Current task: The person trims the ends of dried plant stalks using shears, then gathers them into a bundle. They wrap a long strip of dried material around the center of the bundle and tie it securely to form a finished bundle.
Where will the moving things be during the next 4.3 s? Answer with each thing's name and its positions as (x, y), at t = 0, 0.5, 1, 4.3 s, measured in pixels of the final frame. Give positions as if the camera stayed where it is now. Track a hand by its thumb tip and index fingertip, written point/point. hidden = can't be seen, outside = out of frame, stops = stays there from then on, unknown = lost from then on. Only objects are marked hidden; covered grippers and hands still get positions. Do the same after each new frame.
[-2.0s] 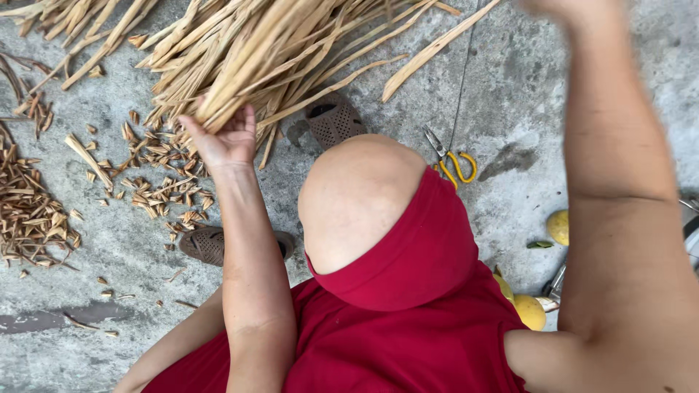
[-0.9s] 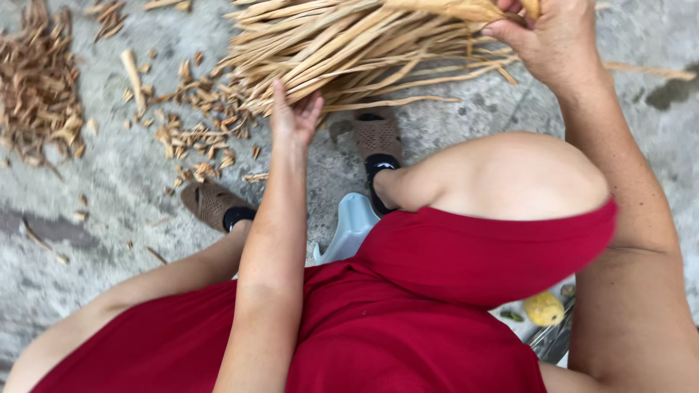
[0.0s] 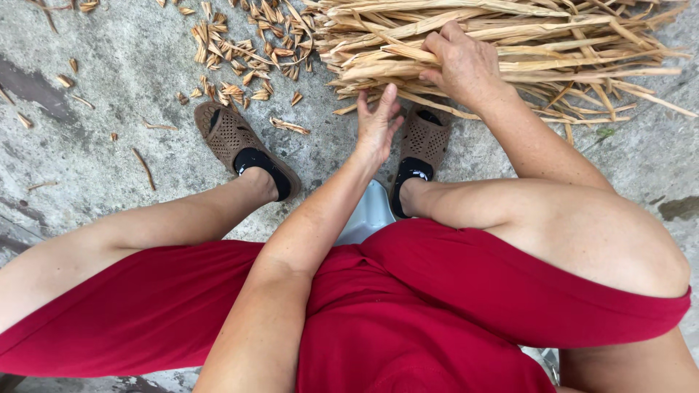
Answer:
large bundle of dried stalks: (481, 52) (474, 3) outside (352, 131)
left hand: (395, 76)/(362, 78) (386, 41)/(369, 67) outside/(376, 0) (276, 120)/(303, 130)

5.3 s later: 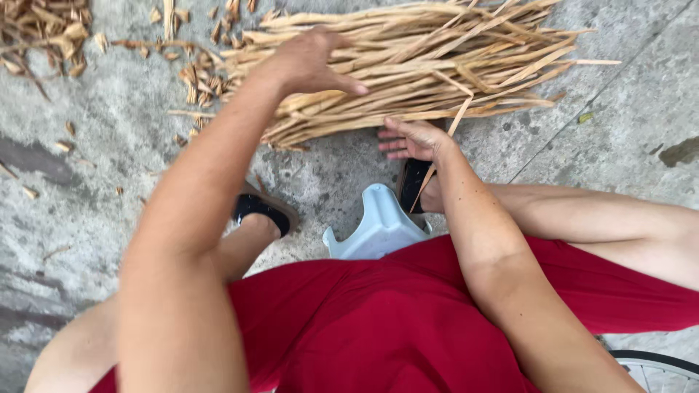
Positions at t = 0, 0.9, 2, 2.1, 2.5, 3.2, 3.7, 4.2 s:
large bundle of dried stalks: (393, 68) (392, 71) (414, 102) (421, 94) (409, 45) (403, 35) (281, 52) (299, 68)
left hand: (375, 100)/(351, 37) (413, 106)/(387, 4) (427, 139)/(422, 69) (431, 142)/(426, 67) (395, 128)/outside (423, 80)/(411, 18) (331, 56)/(333, 30) (334, 79)/(340, 91)
right hand: (373, 109)/(366, 115) (379, 88)/(378, 114) (430, 112)/(435, 58) (442, 109)/(449, 55) (377, 90)/(375, 61) (380, 63)/(377, 41) (309, 97)/(309, 40) (286, 100)/(287, 16)

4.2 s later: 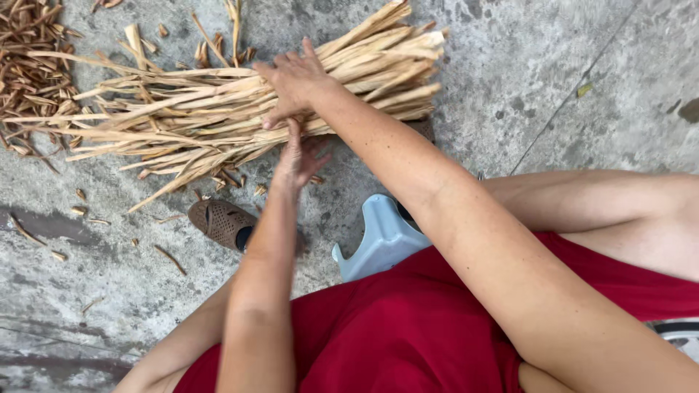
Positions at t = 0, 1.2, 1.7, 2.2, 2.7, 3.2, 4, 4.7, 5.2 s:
large bundle of dried stalks: (268, 104) (287, 85) (285, 80) (273, 98) (275, 99) (276, 94) (273, 94) (295, 116) (240, 302)
left hand: (303, 108)/(318, 115) (395, 15)/(348, 2) (407, 56)/outside (395, 99)/(372, 1) (384, 128)/(377, 19) (376, 135)/(376, 29) (391, 109)/(363, 27) (383, 100)/(355, 36) unknown
right hand: (259, 140)/(246, 56) outside outside outside/(440, 6) (357, 135)/(356, 142) (429, 35)/(418, 11) (365, 71)/(353, 77) (365, 47)/(359, 32) unknown

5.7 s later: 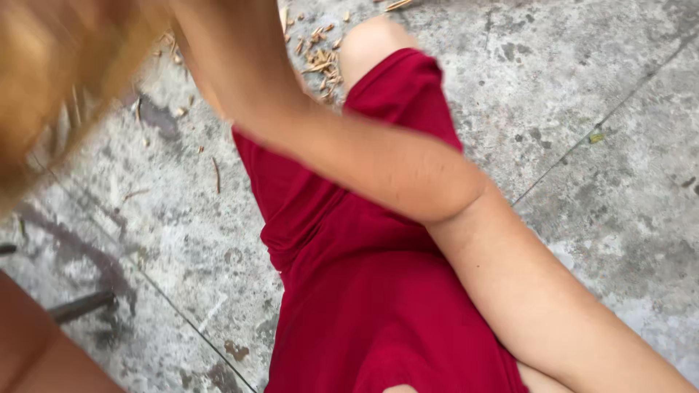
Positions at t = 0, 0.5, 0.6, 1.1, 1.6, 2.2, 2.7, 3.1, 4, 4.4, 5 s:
large bundle of dried stalks: (60, 71) (290, 76) (291, 71) (292, 80) (287, 76) (276, 90) (243, 89) (239, 66) outside outside (259, 7)
left hand: (227, 140)/outside (346, 122)/outside (352, 118)/outside (372, 111)/outside (378, 139)/outside (376, 130)/outside (370, 112)/(364, 14) (355, 101)/outside (352, 44)/outside (355, 46)/outside (341, 44)/outside
right hand: (170, 40)/outside (351, 87)/(343, 72) (354, 90)/(345, 75) (390, 116)/(382, 118) outside (423, 67)/(419, 17) (387, 100)/(393, 94) outside outside outside outside

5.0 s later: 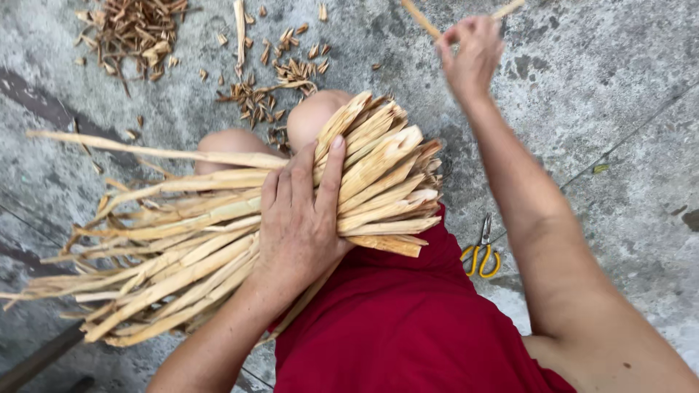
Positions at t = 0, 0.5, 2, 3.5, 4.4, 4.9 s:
large bundle of dried stalks: (257, 218) (243, 266) (246, 275) (251, 260) stops
long dried tying strip: (453, 39) (303, 104) (395, 215) (395, 205) (410, 191) (406, 198)
left hand: (351, 219)/(333, 139) (362, 248)/(311, 186) (361, 241)/(281, 187) (345, 219)/(283, 158) (346, 218)/(288, 158) (341, 228)/(281, 151)
right hand: (436, 34)/(443, 38) (361, 136)/(360, 134) (419, 193)/(414, 175) (400, 204)/(407, 194) (386, 203)/(389, 194) (406, 201)/(408, 197)

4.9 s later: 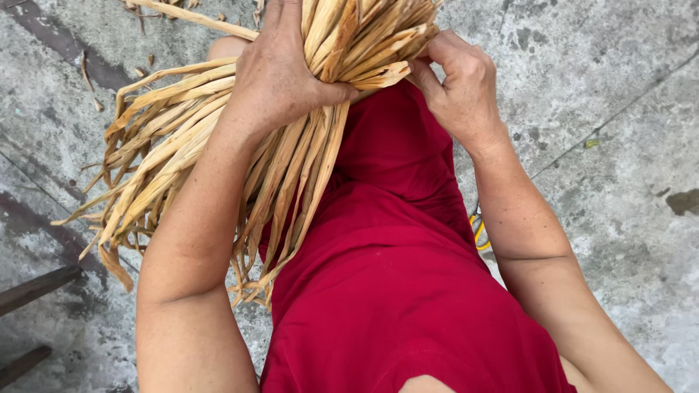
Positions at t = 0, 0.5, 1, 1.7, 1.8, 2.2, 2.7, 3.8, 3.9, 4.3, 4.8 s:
large bundle of dried stalks: (257, 115) (253, 116) (258, 114) (262, 118) (258, 111) (260, 113) (245, 114) (232, 97) (250, 91) stops
long dried tying strip: (415, 63) (377, 99) (445, 122) (400, 112) (385, 119) (339, 145) (361, 12) outside outside outside outside
left hand: (349, 98)/outside (348, 98)/outside (356, 99)/outside (371, 94)/outside (378, 89)/outside (347, 42)/outside (340, 21)/outside (377, 37)/outside (372, 41)/outside (372, 33)/outside (365, 9)/(345, 7)
right hand: (415, 67)/(418, 60) (396, 97)/(389, 70) (403, 70)/(408, 58) (414, 152)/(409, 137) (387, 166)/(380, 155) (353, 133)/(345, 123) (352, 32)/(349, 21) outside outside (359, 10)/(354, 3) (373, 20)/outside

